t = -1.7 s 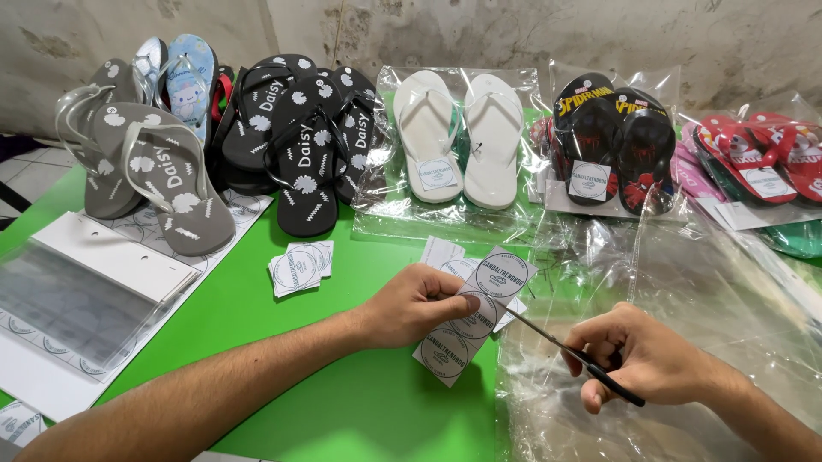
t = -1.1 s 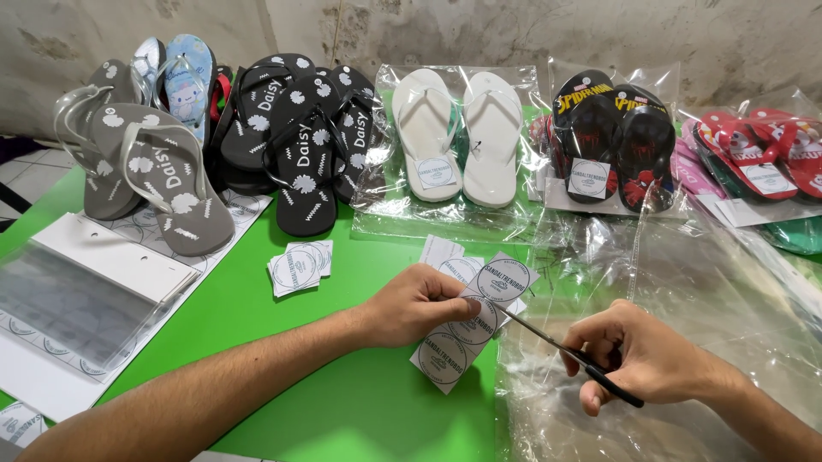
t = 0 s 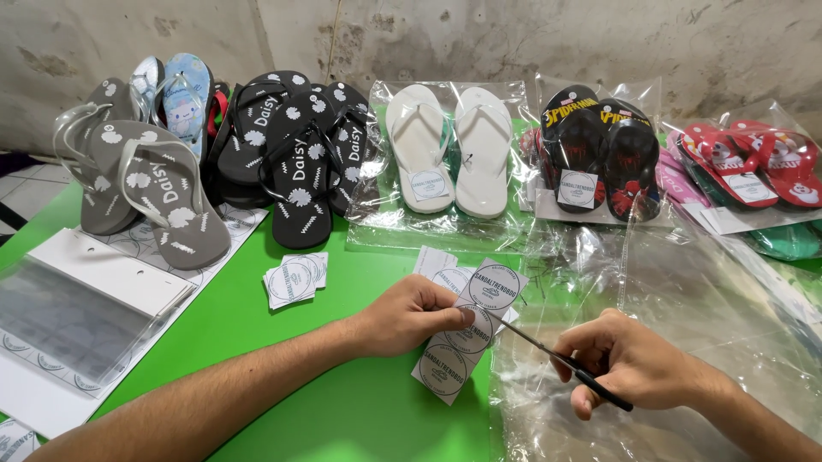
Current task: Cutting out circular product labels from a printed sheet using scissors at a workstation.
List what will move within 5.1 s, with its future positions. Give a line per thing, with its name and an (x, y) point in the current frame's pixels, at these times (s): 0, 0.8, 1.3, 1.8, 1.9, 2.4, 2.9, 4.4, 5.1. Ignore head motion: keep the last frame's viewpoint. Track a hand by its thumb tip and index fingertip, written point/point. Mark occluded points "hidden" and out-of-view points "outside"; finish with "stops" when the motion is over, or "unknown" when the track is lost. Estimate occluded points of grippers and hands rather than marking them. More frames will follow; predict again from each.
right hand: (561, 416)/(574, 390) (561, 416)/(574, 390) (558, 413)/(575, 389) (559, 417)/(574, 390) (558, 416)/(576, 391) (561, 405)/(574, 395) (563, 397)/(587, 393) (553, 398)/(561, 391) (559, 414)/(571, 388)

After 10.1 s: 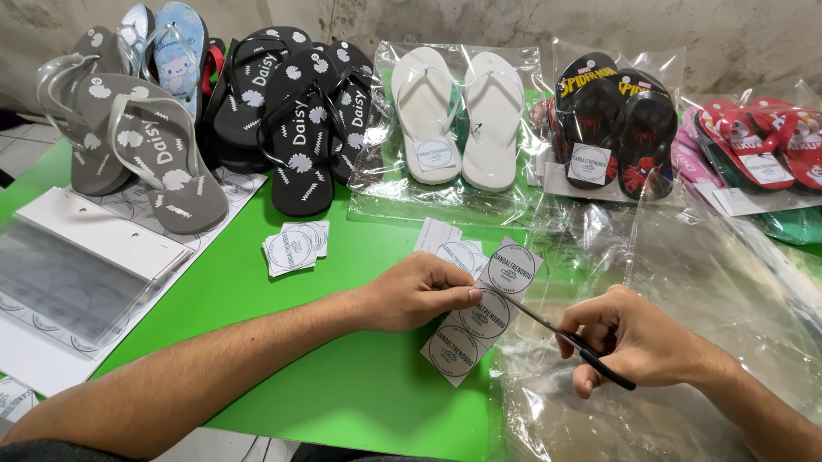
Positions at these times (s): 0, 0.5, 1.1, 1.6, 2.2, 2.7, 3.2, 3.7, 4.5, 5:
paper strip of round labels: (484, 312) (485, 313) (486, 313) (485, 318) (484, 317) (462, 314) (464, 297) (465, 261) (470, 259) (477, 263)
left hand: (482, 294)/(437, 305) (482, 294)/(438, 306) (482, 294)/(438, 308) (482, 298)/(437, 304) (483, 297)/(438, 308) (474, 284)/(446, 297) (460, 282)/(471, 269) (459, 254)/(455, 249) (468, 277)/(481, 238) (478, 282)/(487, 240)
right hand: (565, 392)/(569, 365) (563, 390)/(573, 364) (560, 389)/(578, 364) (564, 391)/(575, 365) (557, 388)/(581, 363) (561, 376)/(574, 358) (562, 366)/(570, 352) (567, 367)/(574, 356) (579, 381)/(583, 365) (576, 378)/(582, 364)

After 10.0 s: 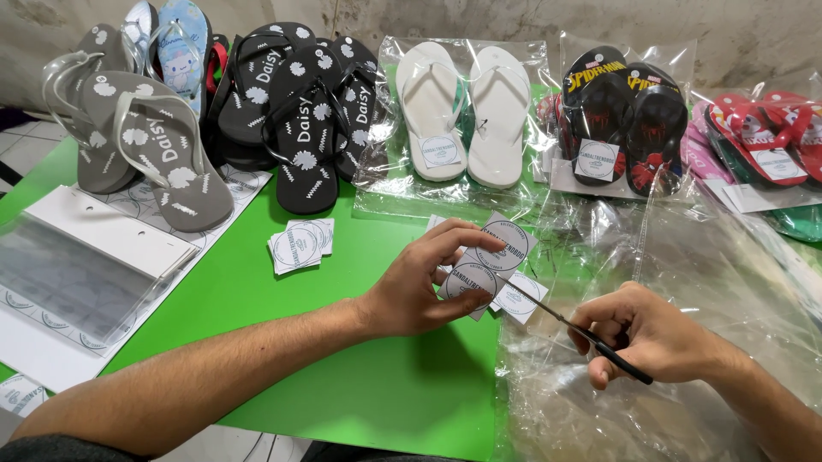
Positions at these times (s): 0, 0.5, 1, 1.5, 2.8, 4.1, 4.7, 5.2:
paper strip of round labels: (487, 266) (490, 268) (489, 267) (489, 267) (497, 275) stops
left hand: (488, 295)/(498, 250) (489, 296)/(502, 250) (489, 296)/(502, 249) (491, 294)/(502, 250) (491, 314)/(509, 262) (494, 320)/(515, 263) stops

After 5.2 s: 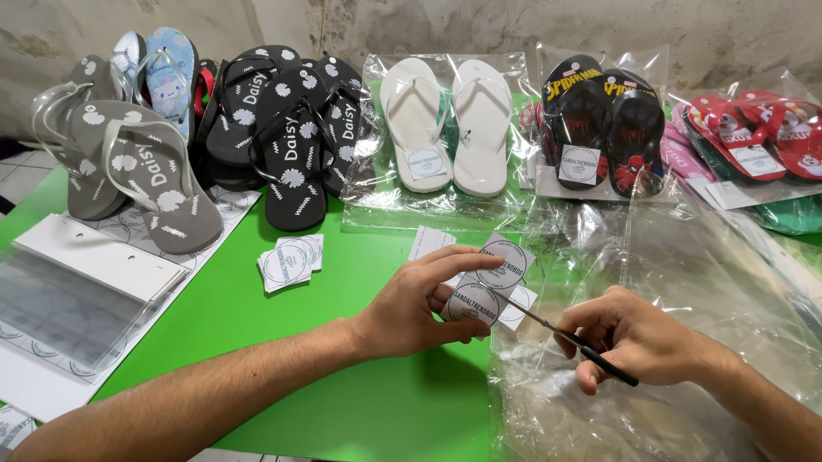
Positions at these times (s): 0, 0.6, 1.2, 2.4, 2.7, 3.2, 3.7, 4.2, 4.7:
paper strip of round labels: (485, 284) (488, 291) (495, 303) stops
left hand: (484, 330)/(500, 265) (473, 309)/(495, 270) (478, 325)/(502, 281) (478, 325)/(501, 280) (481, 330)/(503, 285) stops

